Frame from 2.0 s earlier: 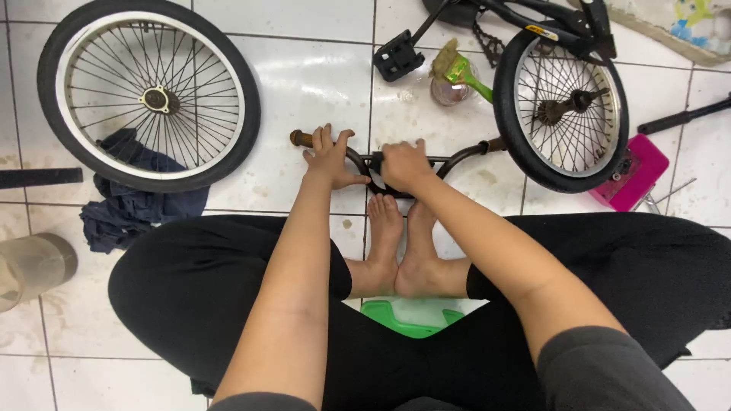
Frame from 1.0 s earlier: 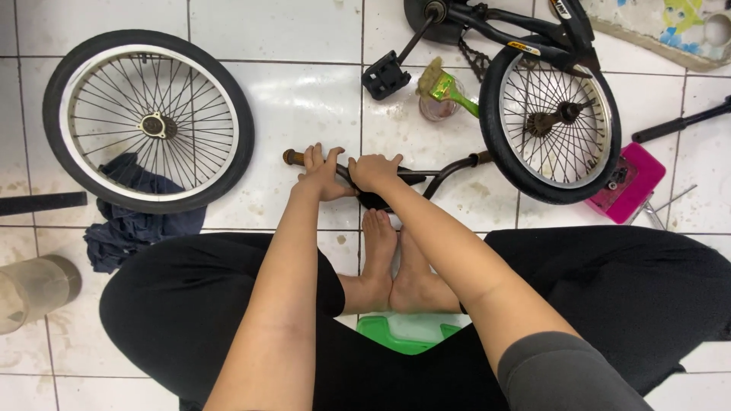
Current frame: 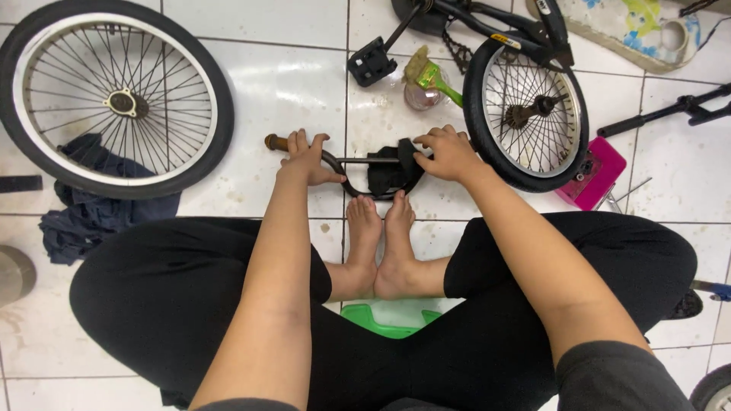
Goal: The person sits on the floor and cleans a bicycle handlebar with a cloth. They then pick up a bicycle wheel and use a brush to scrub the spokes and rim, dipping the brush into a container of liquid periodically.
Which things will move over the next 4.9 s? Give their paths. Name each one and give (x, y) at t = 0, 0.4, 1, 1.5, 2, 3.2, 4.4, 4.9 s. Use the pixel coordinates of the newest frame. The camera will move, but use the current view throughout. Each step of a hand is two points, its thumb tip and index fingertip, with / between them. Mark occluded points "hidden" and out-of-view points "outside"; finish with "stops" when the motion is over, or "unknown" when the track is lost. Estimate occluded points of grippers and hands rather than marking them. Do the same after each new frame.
dark metal handlebar with brown grips: (372, 167) (372, 166) (369, 165) (373, 165) (371, 162) (377, 162) (396, 166) (395, 164)
black cloth: (394, 168) (389, 171) (385, 170) (380, 171) (389, 167) (419, 197) (372, 174) (368, 170)
left hand: (350, 182)/(326, 140) (351, 183)/(325, 139) (350, 181)/(325, 138) (347, 180)/(325, 139) (352, 179)/(331, 142) (353, 170)/(332, 160) (328, 180)/(319, 128) (337, 179)/(326, 134)
right hand: (416, 154)/(416, 145) (410, 164)/(411, 161) (411, 160)/(412, 160) (346, 164)/(346, 164) (421, 159)/(414, 155) (428, 209)/(425, 207) (330, 147)/(342, 169) (383, 174)/(367, 173)

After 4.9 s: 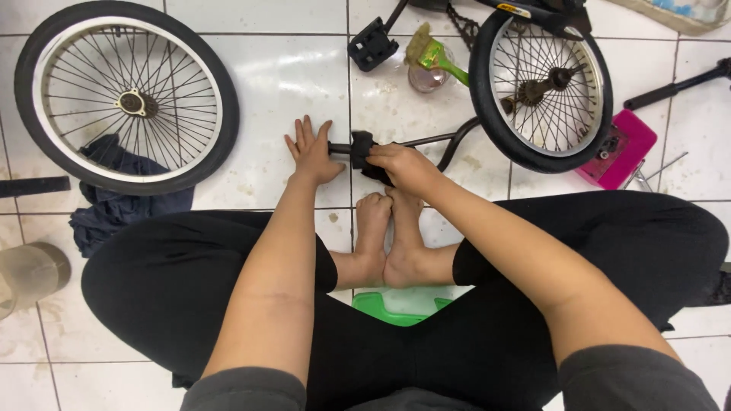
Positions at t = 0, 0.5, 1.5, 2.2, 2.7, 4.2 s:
dark metal handlebar with brown grips: (400, 150) (399, 143) (375, 147) (370, 160) (372, 153) (371, 152)
black cloth: (370, 158) (387, 160) (414, 122) (418, 126) (371, 133) (379, 127)
left hand: (341, 168)/(329, 123) (352, 139)/(354, 120) (356, 169)/(349, 153) (349, 194)/(329, 132) (354, 183)/(337, 124) (365, 181)/(346, 118)
right hand: (386, 161)/(369, 160) (397, 162)/(390, 147) (439, 126)/(427, 115) (446, 144)/(438, 122) (394, 163)/(370, 150) (393, 151)/(395, 143)

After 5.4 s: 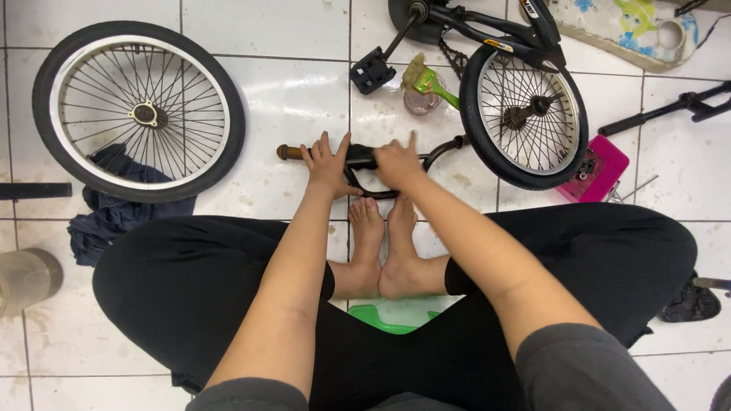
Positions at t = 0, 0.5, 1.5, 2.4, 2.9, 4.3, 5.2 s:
dark metal handlebar with brown grips: (372, 166) (371, 166) (383, 158) (416, 146) (538, 96) (541, 122) (528, 117)
black cloth: (363, 155) (399, 161) (441, 216) stops
bicycle wheel with white rim and white hub flange: (140, 113) (140, 113) (140, 113) (140, 113) (140, 113) (183, 118) (305, 135)
left hand: (361, 194)/(348, 133) (362, 194)/(348, 141) (378, 186)/(342, 172) (382, 211)/(369, 190) (535, 271)/(518, 171) (314, 149)/(271, 117) (404, 188)/(393, 165)
right hand: (379, 171)/(379, 159) (418, 170)/(416, 162) (398, 183)/(396, 217) (416, 177)/(399, 186) (569, 129)/(535, 119) (568, 133)/(552, 143) (533, 124)/(552, 138)

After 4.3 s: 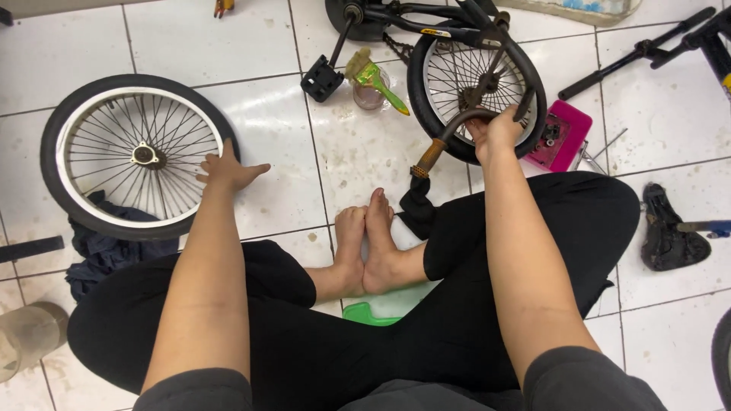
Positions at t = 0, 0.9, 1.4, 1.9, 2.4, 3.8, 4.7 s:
dark metal handlebar with brown grips: (491, 97) (475, 95) (478, 94) (468, 92) (468, 95) (466, 93) (489, 123)
bicycle wheel with white rim and white hub flange: (142, 155) (264, 150) (270, 151) (266, 157) stops
bicycle wheel with silver rim and rusty hub: (476, 94) (476, 94) (476, 94) (476, 94) (476, 94) (467, 87) (489, 117)
left hand: (272, 163)/(226, 139) (369, 185)/(357, 164) (367, 185)/(358, 171) (268, 146)/(249, 126) (221, 160)/(187, 161) (421, 146)/(410, 121) (465, 146)/(405, 123)
right hand: (516, 104)/(507, 116) (479, 101)/(504, 112) (480, 103)/(508, 112) (395, 139)/(396, 114) (420, 152)/(408, 119) (521, 91)/(533, 99) (541, 130)/(554, 128)

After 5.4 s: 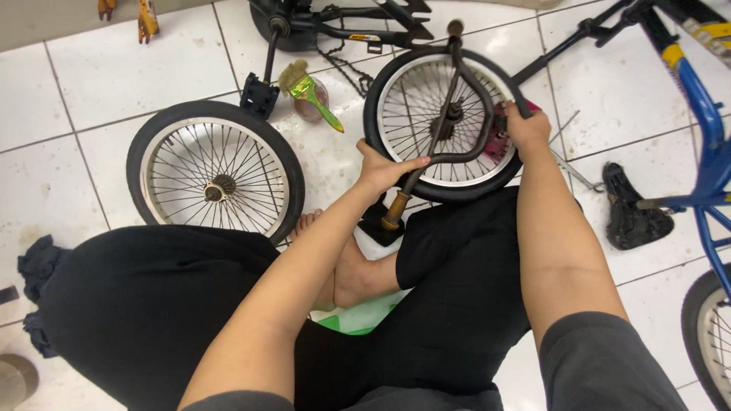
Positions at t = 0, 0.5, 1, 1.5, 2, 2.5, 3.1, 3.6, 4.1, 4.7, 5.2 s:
dark metal handlebar with brown grips: (451, 128) (448, 137) (412, 171) (357, 198) (231, 154) (141, 114) (74, 86) (94, 114) (93, 125) (75, 125) (46, 118)
bicycle wheel with silver rim and rusty hub: (447, 123) (448, 147) (421, 192) (360, 214) (210, 154) (110, 105) (23, 85) (69, 120) (86, 132) (69, 135) (44, 124)
left hand: (428, 156)/(365, 142) (419, 162)/(355, 152) (380, 216)/(319, 203) (305, 272)/(253, 230) (124, 220)/(96, 206) (45, 186)/(76, 164) (31, 155)/(23, 160) (86, 167)/(83, 172) (89, 171)/(94, 175) (76, 174)/(83, 176) (54, 167)/(62, 167)
right hand: (508, 103)/(519, 119) (515, 127)/(531, 140) (500, 166)/(529, 168) (460, 174)/(509, 170) (301, 94)/(339, 78) (173, 35)/(202, 2) (128, 104)/(147, 72) (121, 109)/(163, 75) (198, 163)/(189, 155) (216, 224)/(203, 187) (252, 227)/(226, 198)

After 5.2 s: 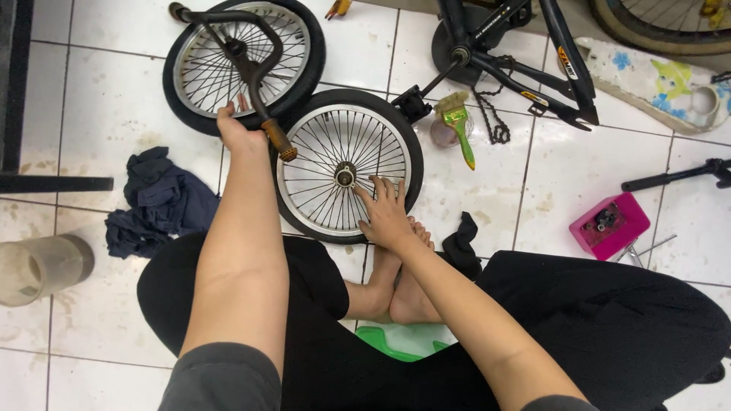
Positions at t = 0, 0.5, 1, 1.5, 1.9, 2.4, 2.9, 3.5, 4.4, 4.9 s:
dark metal handlebar with brown grips: (246, 59) (232, 53) stops
bicycle wheel with white rim and white hub flange: (346, 169) (348, 166) (349, 167) (353, 174) (352, 170) (351, 167) (357, 169) (361, 167) (373, 169) (386, 165)
bicycle wheel with silver rim and rusty hub: (243, 64) (229, 55) stops
green-handled paintbrush: (458, 123) (458, 123) (458, 123) (458, 123) (458, 123) (461, 120) (454, 119) (490, 146) (515, 161) (532, 147)
small clear cup of liquid: (448, 132) (448, 132) (448, 132) (448, 132) (448, 132) (448, 132) (446, 132) (479, 160) (508, 176) (508, 176)
left hand: (235, 104)/(234, 104) (213, 94)/(216, 94) (195, 118)/(244, 125) (265, 159)/(282, 183) (305, 163)/(269, 169) (303, 164)/(272, 164) (312, 162)/(274, 157) (310, 158)/(296, 168) (323, 179)/(314, 181) (341, 170)/(332, 172)
right hand: (363, 223)/(355, 189) (371, 216)/(367, 183) (384, 214)/(381, 193) (401, 217)/(413, 209) (405, 220)/(417, 207) (453, 146)/(492, 120) (439, 140)/(470, 120) (470, 166)/(506, 144) (521, 196)/(540, 178) (537, 187)/(542, 179)

